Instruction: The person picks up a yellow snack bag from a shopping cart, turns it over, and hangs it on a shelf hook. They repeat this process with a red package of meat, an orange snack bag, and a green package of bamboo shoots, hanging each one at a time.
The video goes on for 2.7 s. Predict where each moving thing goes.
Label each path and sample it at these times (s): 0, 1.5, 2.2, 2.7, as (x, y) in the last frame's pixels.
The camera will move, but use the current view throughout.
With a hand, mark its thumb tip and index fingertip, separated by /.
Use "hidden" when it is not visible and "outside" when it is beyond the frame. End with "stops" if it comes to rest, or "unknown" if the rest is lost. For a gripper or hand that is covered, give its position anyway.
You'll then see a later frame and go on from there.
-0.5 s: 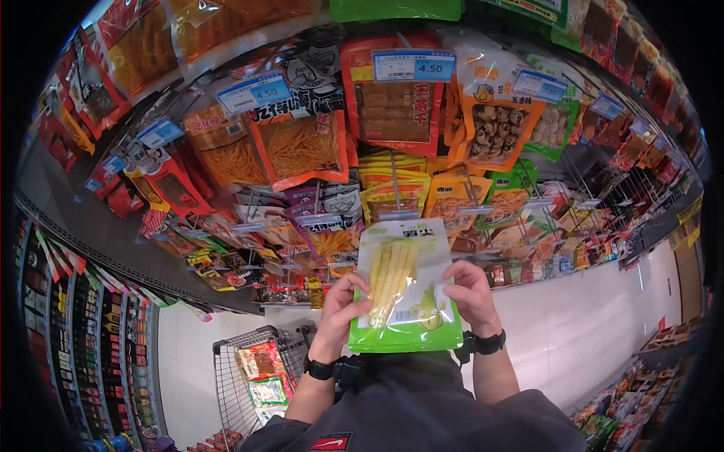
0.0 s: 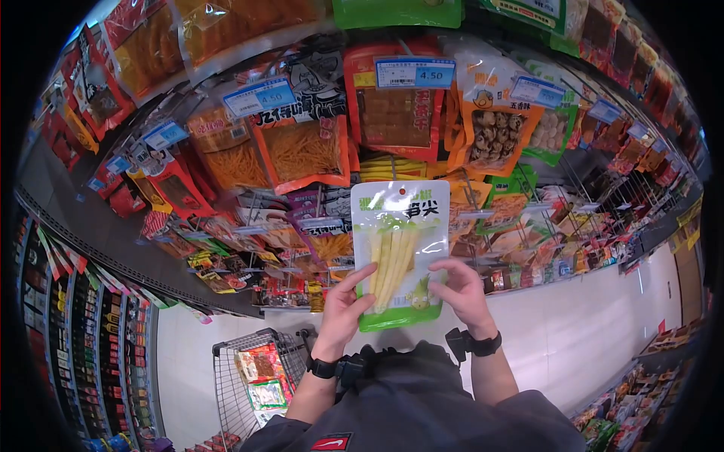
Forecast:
green and white package of bamboo shoots: (399, 254) outside outside outside
left hand: (378, 301)/(371, 263) (396, 4)/outside outside outside

